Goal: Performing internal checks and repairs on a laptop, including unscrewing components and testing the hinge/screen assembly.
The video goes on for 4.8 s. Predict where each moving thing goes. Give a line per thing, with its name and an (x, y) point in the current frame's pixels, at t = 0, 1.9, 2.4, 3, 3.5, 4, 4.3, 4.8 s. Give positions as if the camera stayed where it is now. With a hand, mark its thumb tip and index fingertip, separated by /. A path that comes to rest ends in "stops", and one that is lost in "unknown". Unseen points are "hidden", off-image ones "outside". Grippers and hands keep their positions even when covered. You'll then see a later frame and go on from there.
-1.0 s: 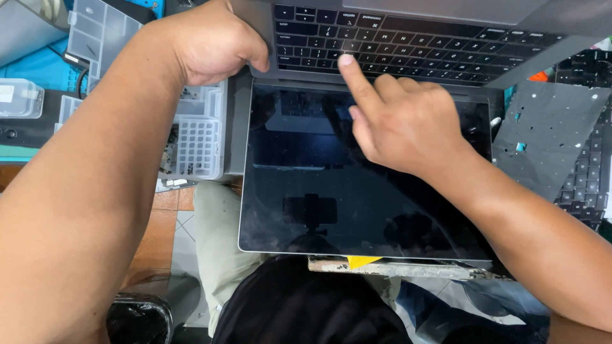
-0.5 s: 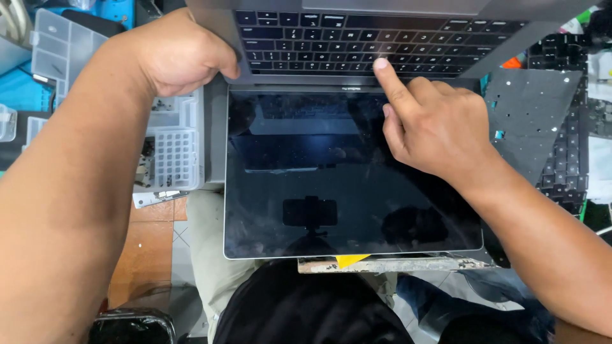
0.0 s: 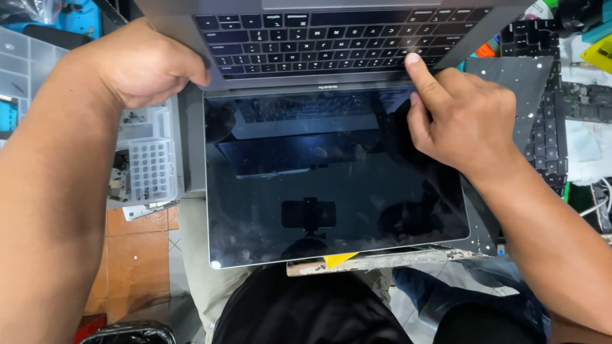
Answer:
gray MacBook Pro laptop: (330, 107) (310, 106) (310, 105) (314, 105) (319, 107) (319, 107) (310, 109) (326, 109)
left hand: (204, 77)/(195, 71) (137, 91)/(149, 70) (136, 95)/(146, 82) (147, 86)/(157, 77) (167, 80)/(187, 82) (173, 78)/(196, 77) (173, 76)/(150, 91) (197, 79)/(158, 91)
right hand: (420, 92)/(410, 56) (441, 65)/(461, 82) (438, 66)/(455, 87) (435, 62)/(456, 94) (431, 67)/(460, 41) (410, 78)/(456, 41) (436, 76)/(479, 60) (438, 66)/(439, 71)

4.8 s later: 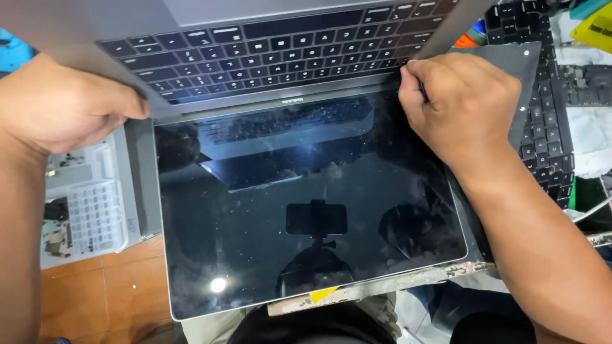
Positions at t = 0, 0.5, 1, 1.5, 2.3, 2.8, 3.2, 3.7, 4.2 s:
left hand: (143, 106)/(95, 125) (145, 112)/(103, 106) (148, 112)/(105, 105) (145, 114)/(97, 109) (147, 110)/(124, 109) (144, 115)/(101, 112) (141, 112)/(84, 125) (143, 112)/(98, 115) (140, 114)/(81, 130)
right hand: (411, 63)/(413, 69) (417, 67)/(421, 68) (434, 59)/(452, 78) (405, 69)/(405, 67) (405, 76)/(399, 70) (409, 75)/(401, 70) (400, 78)/(394, 70) (411, 76)/(402, 69) (409, 76)/(400, 69)

